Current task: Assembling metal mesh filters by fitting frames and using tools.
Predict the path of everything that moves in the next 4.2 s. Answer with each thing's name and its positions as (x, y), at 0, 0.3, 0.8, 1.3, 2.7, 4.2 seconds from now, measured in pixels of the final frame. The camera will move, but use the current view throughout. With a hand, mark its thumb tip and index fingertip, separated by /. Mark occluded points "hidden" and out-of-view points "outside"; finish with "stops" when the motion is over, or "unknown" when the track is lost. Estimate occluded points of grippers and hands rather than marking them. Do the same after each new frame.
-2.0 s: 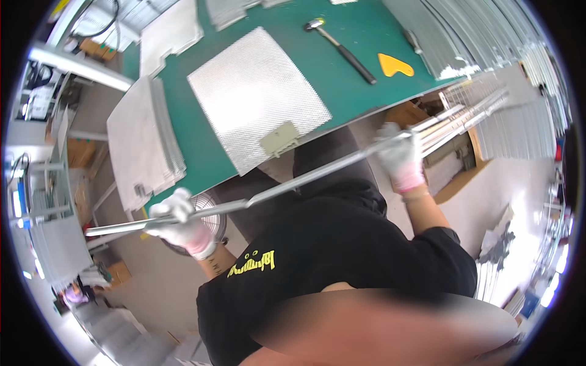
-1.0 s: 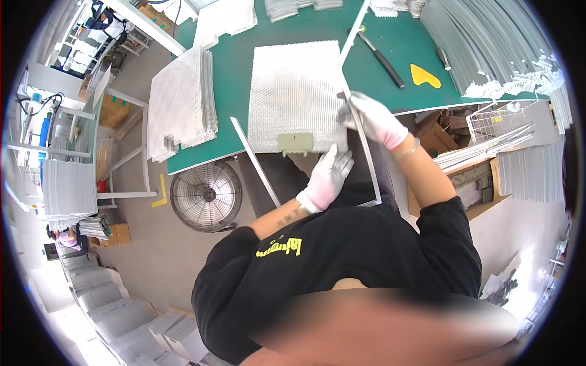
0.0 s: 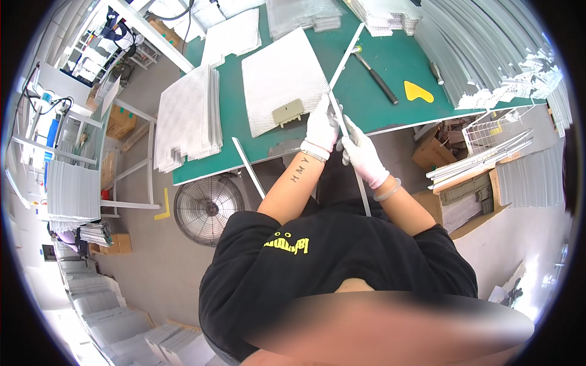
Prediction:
metal mesh filter panel with latch: (285, 81) (285, 84) (286, 81) (284, 56) (271, 50) (269, 86)
aluminium frame strip: (355, 165) (365, 150) (363, 148) (372, 149) (341, 62) (320, 74)
left hand: (323, 97)/(330, 96) (328, 99)/(336, 98) (241, 118)/(257, 109) (260, 143)/(235, 116) (254, 120)/(247, 111) (187, 100)/(184, 84)
right hand: (344, 139)/(344, 117) (330, 89)/(330, 89) (332, 93)/(337, 94) (354, 92)/(348, 82) (326, 96)/(326, 86) (333, 26)/(325, 25)

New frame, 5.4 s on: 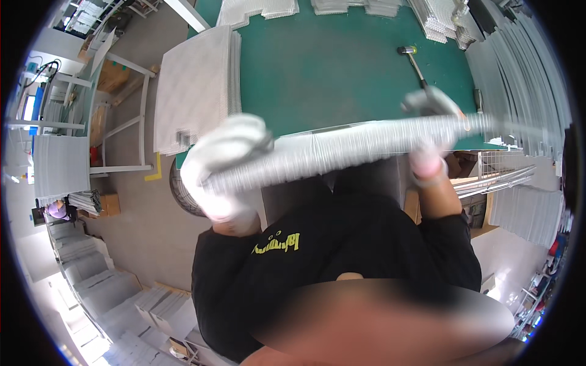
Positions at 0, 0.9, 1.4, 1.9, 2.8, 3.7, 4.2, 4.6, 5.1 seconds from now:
metal mesh filter panel with latch: (339, 146) (336, 84) (345, 204) (344, 207) (343, 193) (360, 185) (326, 68) (330, 63) (336, 84)
aluminium frame strip: (403, 124) (404, 104) (406, 161) (404, 164) (403, 146) (418, 141) (406, 92) (404, 95) (414, 105)
left hand: (252, 177)/(249, 156) (232, 87)/(223, 111) (293, 187)/(305, 167) (277, 144)/(290, 136) (336, 125)/(348, 127) (289, 240)/(284, 235) (304, 134)/(273, 115) (305, 129)/(268, 113) (267, 95)/(262, 74)
right hand: (416, 133)/(430, 84) (434, 52)/(433, 58) (430, 236)/(439, 219) (426, 238)/(435, 222) (420, 197)/(425, 188) (457, 218)/(467, 201) (441, 27)/(435, 19) (442, 26)/(434, 23) (466, 59)/(457, 51)

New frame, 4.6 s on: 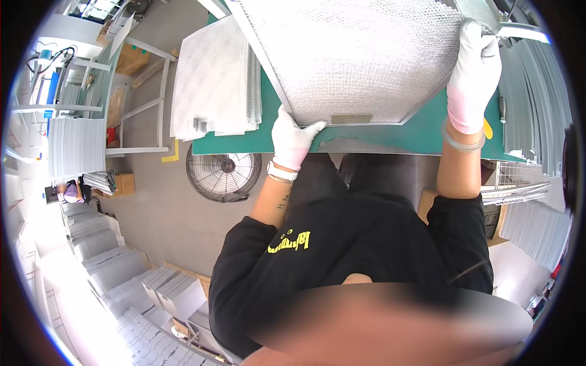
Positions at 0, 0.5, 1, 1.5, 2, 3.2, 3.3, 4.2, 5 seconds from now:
metal mesh filter panel with latch: (353, 57) (358, 80) (364, 84) (358, 93) (344, 103) (332, 98) (333, 101) (330, 54) (348, 44)
aluminium frame strip: (428, 96) (439, 109) (439, 106) (444, 121) (437, 139) (426, 135) (426, 138) (323, 28) (353, 12)
left hand: (324, 122)/(286, 104) (284, 88)/(280, 65) (268, 83)/(268, 69) (272, 82)/(272, 69) (267, 59)/(198, 42) (257, 52)/(233, 35) (262, 55)/(235, 39) (439, 77)/(465, 82) (454, 67)/(459, 22)
right hand: (472, 28)/(463, 23) (494, 66)/(486, 56) (478, 71)/(537, 66) (476, 75)/(452, 39) (412, 68)/(359, 37) (411, 64)/(358, 32) (410, 68)/(356, 37) (456, 105)/(462, 84) (539, 159)/(554, 128)

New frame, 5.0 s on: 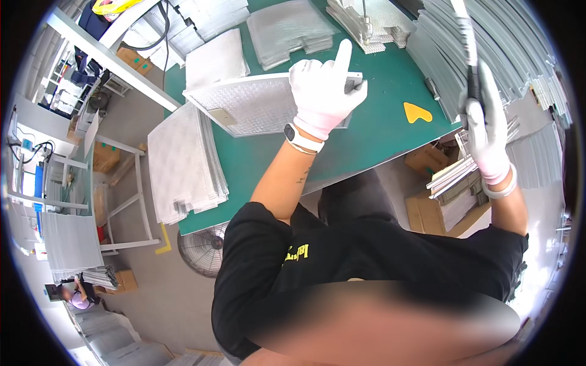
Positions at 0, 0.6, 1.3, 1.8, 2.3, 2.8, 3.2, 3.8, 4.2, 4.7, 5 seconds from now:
metal mesh filter panel with latch: (270, 105) (270, 108) (269, 109) (268, 108) (253, 113) (269, 109) (267, 110) (267, 114) (267, 117) (267, 121) (292, 160)
aluminium frame strip: (266, 79) (265, 84) (266, 86) (262, 85) (264, 87) (265, 89) (262, 90) (252, 90) (245, 91) (236, 91) (252, 168)
black-handled mallet: (472, 59) (412, 104) (381, 123) stops
power drill with grey screw feeder: hidden hidden hidden (381, 13) (362, 31) (393, 6) (389, 4) (359, 27) (347, 41) (364, 27) (370, 25)
left hand: (360, 82)/(346, 44) (357, 88)/(348, 51) (365, 98)/(355, 104) (367, 102)/(367, 91) (372, 111)/(370, 99) (363, 109)/(361, 104) (362, 112)/(367, 99) (370, 109)/(367, 100) (366, 108)/(362, 109) (362, 120)/(357, 114) (332, 216)/(319, 214)
right hand: (461, 105)/(461, 68) (426, 128)/(414, 103) unknown

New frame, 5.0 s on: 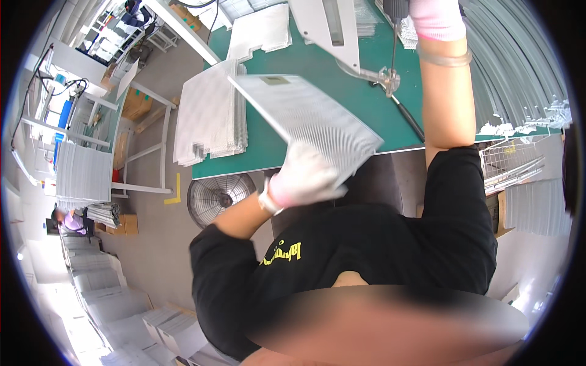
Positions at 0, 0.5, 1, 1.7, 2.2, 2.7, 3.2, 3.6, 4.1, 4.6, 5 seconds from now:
metal mesh filter panel with latch: (311, 124) (335, 155) (366, 184) (379, 191) (369, 179) (361, 177) (391, 109) (428, 112) (422, 100) (327, 103) (264, 63)
aluminium frame strip: (273, 124) (293, 183) (374, 175) (387, 185) (377, 171) (368, 150) (374, 35) (426, 34) (426, 35) (325, 55) (260, 54)
power drill with grey screw feeder: (396, 9) (395, 19) (399, 68) (386, 73) (393, 55) outside outside outside outside outside hidden
left hand: (338, 188)/(326, 181) (314, 125)/(304, 111) (351, 176)/(346, 162) (366, 185)/(369, 167) (359, 173)/(354, 157) (349, 156)/(340, 142) (234, 104)/(220, 88) (239, 129)/(220, 126) (264, 113)/(255, 94) (249, 134)/(260, 63) (334, 102)/(323, 93)
right hand: outside outside (444, 2)/(411, 1) (380, 65)/(319, 45) (401, 13)/(374, 3) outside (476, 116)/(484, 87) (496, 139)/(505, 113) (492, 139)/(503, 114) (386, 90)/(395, 63) (393, 111)/(399, 92)

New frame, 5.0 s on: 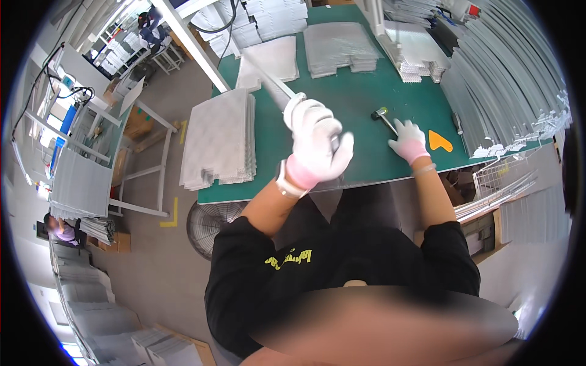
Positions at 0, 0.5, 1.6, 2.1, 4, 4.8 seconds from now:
metal mesh filter panel with latch: (286, 96) (317, 107) (315, 111) (299, 146) hidden hidden
aluminium frame strip: (282, 87) (318, 76) (313, 90) (289, 90) hidden hidden
black-handled mallet: (395, 132) (438, 136) (444, 129) (409, 146) (402, 144) (402, 144)
notched metal mesh sheet: (215, 137) (215, 137) (215, 137) (215, 137) (163, 142) (322, 145)
left hand: (346, 135)/(339, 127) (386, 126)/(373, 106) (390, 121)/(372, 85) (283, 156)/(311, 117) (156, 165)/(155, 163) (264, 83)/(255, 84)
right hand: (392, 142)/(397, 124) (443, 158)/(444, 130) (458, 166)/(448, 134) (418, 157)/(418, 134) unknown

